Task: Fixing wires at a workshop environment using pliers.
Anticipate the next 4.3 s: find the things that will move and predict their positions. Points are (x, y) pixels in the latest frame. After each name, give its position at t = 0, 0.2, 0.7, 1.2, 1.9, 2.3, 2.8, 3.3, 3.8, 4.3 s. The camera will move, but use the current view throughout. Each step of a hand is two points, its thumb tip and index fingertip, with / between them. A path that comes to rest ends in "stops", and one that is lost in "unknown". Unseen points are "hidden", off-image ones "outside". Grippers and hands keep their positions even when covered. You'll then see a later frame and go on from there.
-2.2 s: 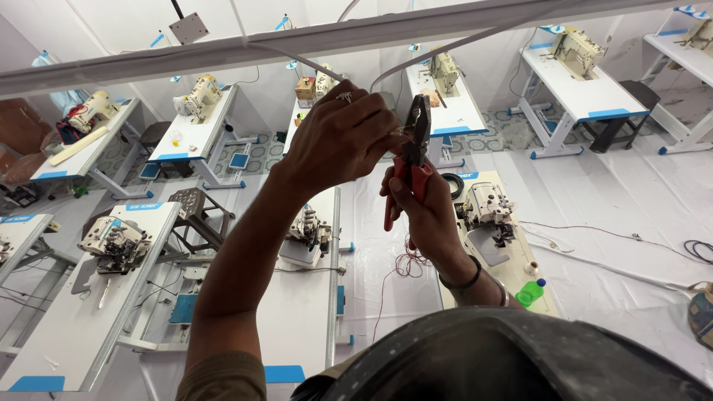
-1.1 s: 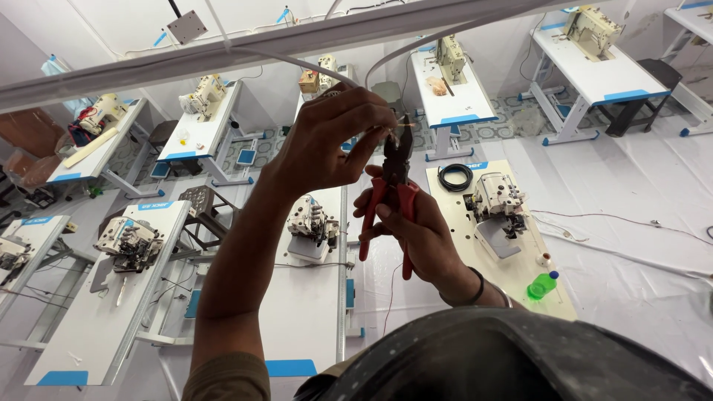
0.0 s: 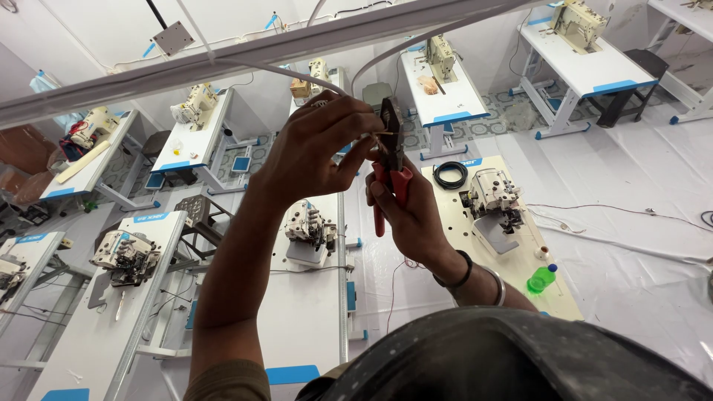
red-handled pliers: (390, 163) (392, 163) (390, 162) (390, 160) (444, 164) (457, 171) (455, 179) (475, 153) (470, 104) (442, 24)
pair of white cables with stripped ends: (351, 100) (351, 100) (348, 103) (348, 99) (341, 93) (304, 98) stops
short white cable with red and black wires: (316, 11) (316, 11) (316, 11) (316, 11) (316, 11) (316, 11) outside outside outside outside
left hand: (374, 142)/(376, 129) (376, 143)/(377, 127) (369, 139)/(369, 136) (367, 136)/(368, 138) (381, 143)/(393, 119) (333, 39)/(341, 38) outside outside outside outside
right hand: (371, 185)/(368, 164) (373, 184)/(370, 161) (371, 188)/(370, 156) (370, 186)/(369, 154) (424, 170)/(420, 146) (443, 181)/(441, 163) (441, 192)/(440, 173) (454, 175)/(456, 138) (451, 129)/(450, 103) (472, 47)/outside

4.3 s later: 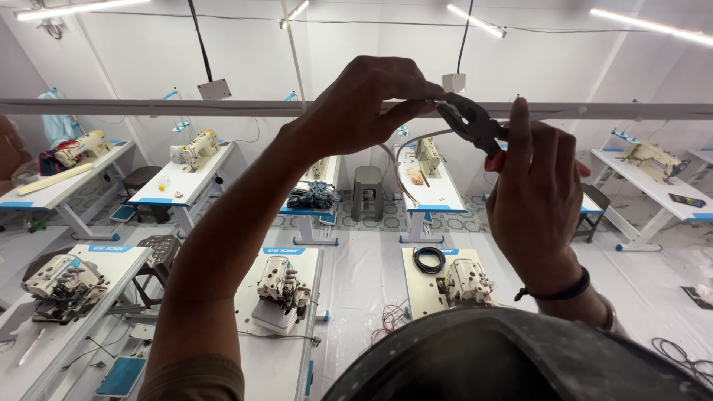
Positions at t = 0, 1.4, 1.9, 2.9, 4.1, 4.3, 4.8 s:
red-handled pliers: (494, 138) (453, 181) (447, 184) (451, 223) (418, 184) (413, 178) (426, 174)
short white cable with red and black wires: (432, 100) (416, 113) (408, 115) (412, 230) (333, 96) (323, 101) (307, 68)
left hand: (433, 108)/(445, 97) (418, 97)/(423, 108) (406, 95)/(411, 109) (412, 223)/(417, 223) (356, 187)/(366, 173) (351, 192)/(367, 171) (364, 104)/(359, 112)
right hand: (509, 157)/(527, 107) (456, 190)/(466, 165) (450, 194)/(456, 167) (464, 211)/(470, 193) (394, 169)/(403, 157) (398, 159)/(408, 149) (424, 171)/(425, 149)

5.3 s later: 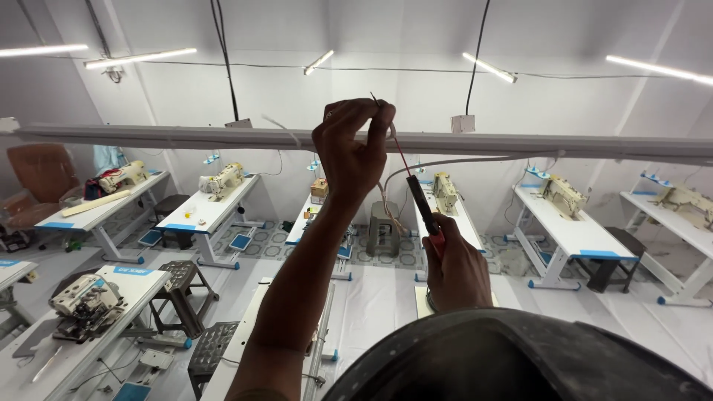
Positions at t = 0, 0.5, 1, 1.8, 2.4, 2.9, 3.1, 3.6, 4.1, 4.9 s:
red-handled pliers: (428, 219) (447, 243) (462, 127) (445, 184) (461, 168) (425, 142) (423, 143) (422, 143) (424, 144) hidden
short white cable with red and black wires: (391, 125) (397, 146) (421, 151) (396, 145) (395, 135) (397, 134) (400, 136) (398, 135) (399, 136) (375, 140)
left hand: (389, 103)/(387, 114) (398, 130)/(402, 126) (415, 162)/(416, 155) (402, 147)/(387, 145) (399, 142)/(398, 145) (400, 152)/(399, 143) (400, 152)/(399, 143) (398, 154)/(397, 143) (400, 153)/(399, 145) (379, 154)/(377, 143)
right hand: (427, 240)/(433, 219) (433, 269)/(433, 250) (426, 145)/(438, 128) (408, 191)/(420, 179) (466, 190)/(468, 158) (447, 161)/(440, 124) (453, 166)/(441, 128) (432, 152)/(447, 148) (435, 155)/(448, 153) (512, 93)/(521, 79)

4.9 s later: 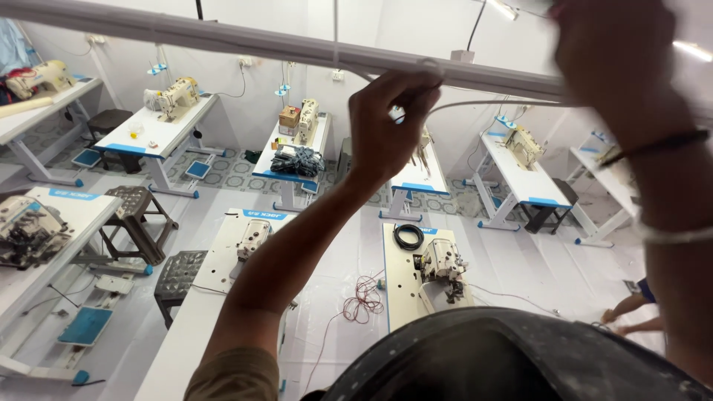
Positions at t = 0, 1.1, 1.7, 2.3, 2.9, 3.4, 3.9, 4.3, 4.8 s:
red-handled pliers: hidden (494, 155) (485, 130) (482, 130) (517, 130) (480, 119) (479, 116) (478, 119) (478, 128)
short white cable with red and black wires: (432, 69) (472, 102) (474, 104) (475, 107) (481, 96) (474, 93) (471, 90) (469, 93) (465, 108)
left hand: (435, 89)/(435, 74) (461, 104)/(471, 100) (471, 109)/(475, 103) (469, 113)/(471, 109) (467, 98)/(473, 93) (473, 102)/(474, 91) (462, 103)/(470, 91) (462, 102)/(465, 92) (468, 130)/(457, 108)
right hand: (611, 26)/(628, 8) (473, 167)/(469, 154) (461, 140)/(458, 136) (461, 139)/(458, 140) (492, 132)/(484, 138) (461, 131)/(469, 123) (466, 128)/(472, 123) (467, 128)/(472, 128) (459, 139)/(458, 139)

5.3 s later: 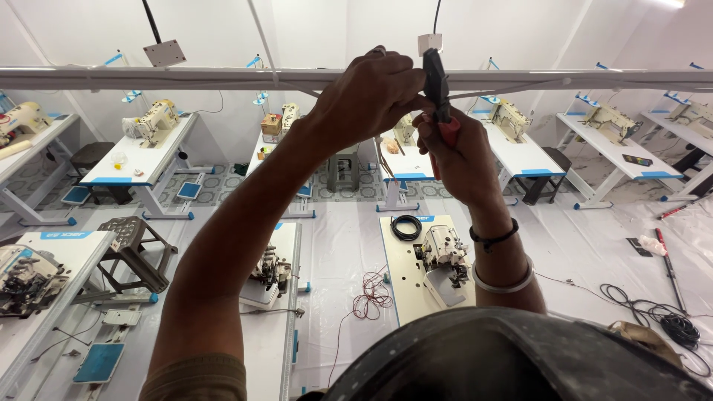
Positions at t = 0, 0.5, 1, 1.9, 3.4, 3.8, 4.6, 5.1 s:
red-handled pliers: (440, 109) (442, 107) (441, 105) (438, 120) (472, 80) (435, 108) (424, 103) (435, 100)
short white cable with red and black wires: (423, 89) (426, 86) (427, 87) (391, 34) (404, 87) (400, 65) (411, 72) (415, 73)
left hand: (431, 108)/(404, 99) (432, 102)/(404, 96) (435, 99)/(402, 92) (392, 63)/(388, 49) (407, 88)/(403, 77) (413, 69)/(391, 77) (419, 73)/(396, 84) (418, 76)/(396, 85)
right hand: (421, 123)/(417, 120) (424, 123)/(417, 124) (422, 120)/(416, 126) (413, 121)/(401, 113) (428, 86)/(444, 75) (412, 124)/(408, 100) (403, 115)/(404, 115) (413, 104)/(417, 112)

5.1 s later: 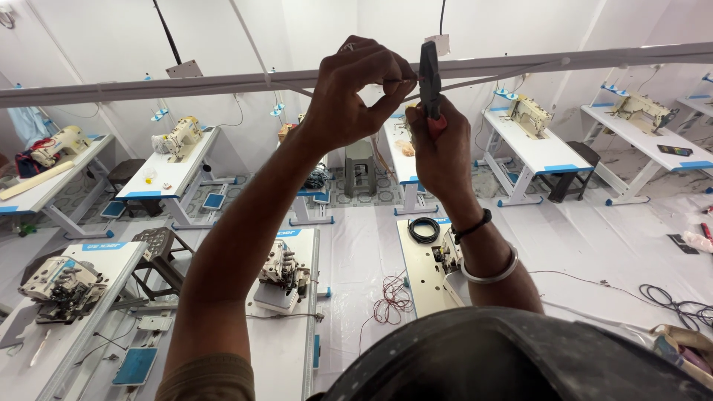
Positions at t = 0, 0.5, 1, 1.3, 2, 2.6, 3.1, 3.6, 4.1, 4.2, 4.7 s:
red-handled pliers: (431, 105) (483, 95) (414, 101) (420, 100) (419, 104) (427, 105) (423, 110) (423, 107) (419, 97) stops
short white cable with red and black wires: (408, 80) (398, 72) (396, 73) (402, 70) (404, 81) (407, 78) (410, 81) (409, 65) (408, 77) stops
left hand: (410, 83)/(388, 94) (402, 71)/(386, 80) (400, 78)/(384, 75) (399, 76)/(394, 76) (400, 81)/(395, 84) (397, 77)/(390, 83) (394, 72)/(382, 83) (397, 67)/(386, 80) (398, 75)/(395, 88) (396, 77)/(398, 88) (403, 74)/(406, 72)
right hand: (410, 109)/(415, 117) (450, 102)/(449, 107) (394, 117)/(390, 114) (399, 110)/(396, 105) (400, 109)/(394, 100) (407, 112)/(403, 105) (402, 116)/(392, 108) (401, 112)/(396, 107) (398, 110)/(399, 103) (399, 109)/(400, 103) (404, 107)/(406, 99)

